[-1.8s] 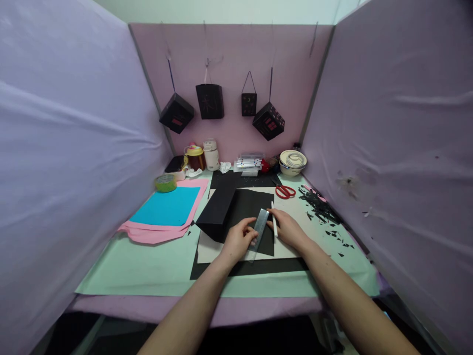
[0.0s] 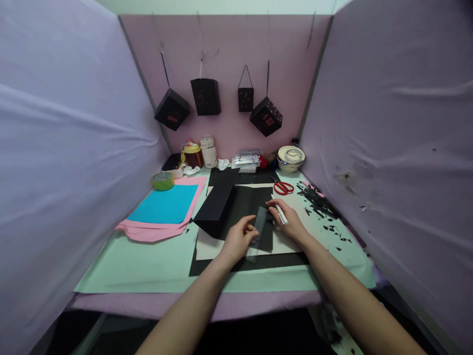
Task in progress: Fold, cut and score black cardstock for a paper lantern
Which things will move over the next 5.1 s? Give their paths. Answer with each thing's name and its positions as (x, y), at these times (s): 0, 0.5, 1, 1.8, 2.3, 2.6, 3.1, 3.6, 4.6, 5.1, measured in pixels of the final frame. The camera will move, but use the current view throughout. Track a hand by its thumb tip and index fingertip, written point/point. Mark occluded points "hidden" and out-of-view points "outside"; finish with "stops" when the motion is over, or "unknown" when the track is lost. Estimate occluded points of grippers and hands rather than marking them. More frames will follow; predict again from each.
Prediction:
clear plastic ruler: (258, 232) (260, 231) (264, 236) (266, 240) stops
white pen: (281, 213) (280, 212) (276, 218) (274, 221) (269, 221) (272, 219) stops
left hand: (257, 233)/(257, 218) (253, 229)/(258, 220) (256, 236)/(262, 229) (257, 239)/(266, 235) (257, 239)/(266, 235) (260, 239)/(266, 235) (264, 248)/(266, 236) stops
right hand: (270, 209)/(268, 204) (268, 211)/(268, 208) (268, 213)/(266, 212) (267, 219)/(263, 210) (264, 222)/(262, 214) (267, 218)/(264, 211) stops

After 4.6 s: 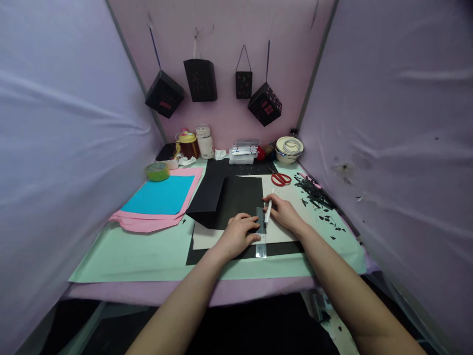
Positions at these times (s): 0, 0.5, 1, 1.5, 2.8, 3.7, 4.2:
white pen: (268, 209) (269, 209) (269, 209) (269, 209) (269, 209) (269, 209) (280, 197)
right hand: (266, 208)/(264, 201) (266, 208)/(264, 202) (267, 207)/(264, 202) (267, 207)/(264, 201) (266, 207)/(264, 202) (266, 207)/(264, 202) (274, 196)/(270, 193)

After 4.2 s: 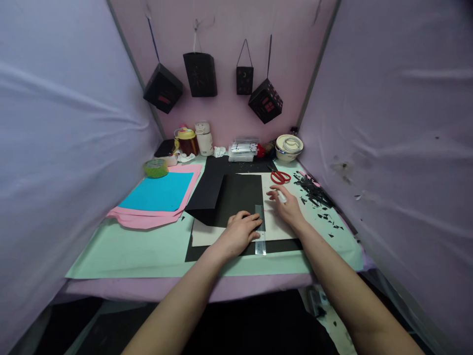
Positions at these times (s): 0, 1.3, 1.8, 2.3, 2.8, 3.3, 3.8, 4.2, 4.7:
clear plastic ruler: (260, 229) (261, 229) (260, 230) (260, 230) (247, 226) (232, 224) (244, 233) (248, 234) (249, 234)
white pen: (280, 195) (275, 189) (275, 188) (282, 190) (265, 208) (267, 207) (260, 217) stops
left hand: (260, 234)/(265, 222) (260, 234)/(265, 222) (260, 234)/(265, 222) (260, 233)/(264, 221) (253, 232)/(249, 221) (234, 234)/(232, 217) (246, 246)/(249, 218) stops
right hand: (273, 193)/(270, 190) (267, 191)/(268, 197) (266, 192)/(266, 197) (273, 190)/(270, 191) (262, 204)/(256, 199) (263, 204)/(257, 201) (254, 217)/(249, 211) stops

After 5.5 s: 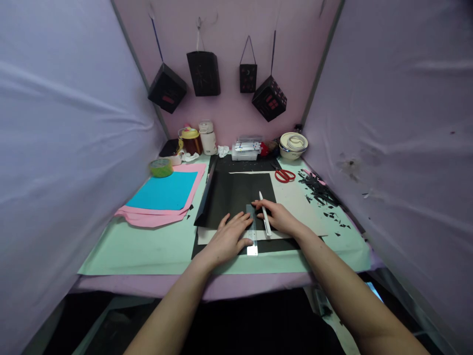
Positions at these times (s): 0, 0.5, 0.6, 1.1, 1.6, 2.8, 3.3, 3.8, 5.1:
white pen: (265, 213) (265, 213) (265, 213) (265, 213) (265, 213) (266, 212) (266, 212) (266, 212) (266, 183)
right hand: (259, 215)/(254, 209) (259, 215)/(255, 210) (259, 215)/(254, 209) (259, 215)/(255, 210) (259, 215)/(254, 209) (259, 214)/(255, 207) (259, 213)/(255, 207) (258, 213)/(255, 207) (255, 189)/(256, 195)

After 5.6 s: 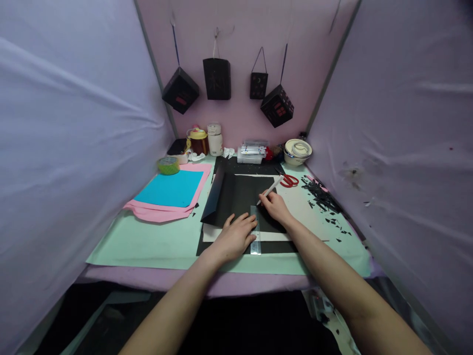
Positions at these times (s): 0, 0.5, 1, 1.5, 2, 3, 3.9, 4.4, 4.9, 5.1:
clear plastic ruler: (256, 230) (256, 230) (256, 230) (256, 230) (225, 220) (247, 228) stops
white pen: (271, 189) (271, 189) (270, 188) (271, 199) (262, 205) (256, 216) stops
folded black cardstock sheet: (239, 202) (239, 202) (239, 202) (239, 202) (233, 200) (249, 197) stops
left hand: (255, 235)/(260, 224) (255, 235)/(260, 224) (255, 235)/(260, 224) (256, 236)/(260, 224) (228, 230)/(229, 215) (250, 240)/(248, 214) (250, 241)/(249, 221) (250, 241)/(249, 222) unknown
right hand: (260, 194)/(261, 200) (259, 195)/(260, 200) (260, 196)/(260, 200) (264, 193)/(261, 191) (260, 201)/(256, 196) (251, 212)/(245, 205) stops

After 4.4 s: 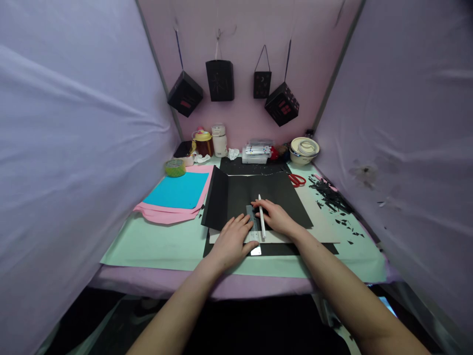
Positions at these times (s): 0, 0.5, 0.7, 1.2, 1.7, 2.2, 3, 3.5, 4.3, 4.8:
clear plastic ruler: (253, 230) (253, 230) (253, 230) (253, 230) (253, 230) (253, 230) (253, 230) (253, 230) (253, 230) (230, 224)
white pen: (262, 217) (262, 217) (262, 217) (261, 217) (262, 217) (279, 197) (264, 188) (263, 190) (272, 191) (255, 206)
right hand: (257, 214)/(251, 208) (257, 214)/(251, 207) (257, 214)/(251, 207) (257, 214)/(251, 207) (257, 214)/(251, 207) (265, 192)/(259, 192) (255, 192)/(258, 201) (254, 195)/(256, 200) (260, 190)/(257, 192) (249, 207)/(248, 198)

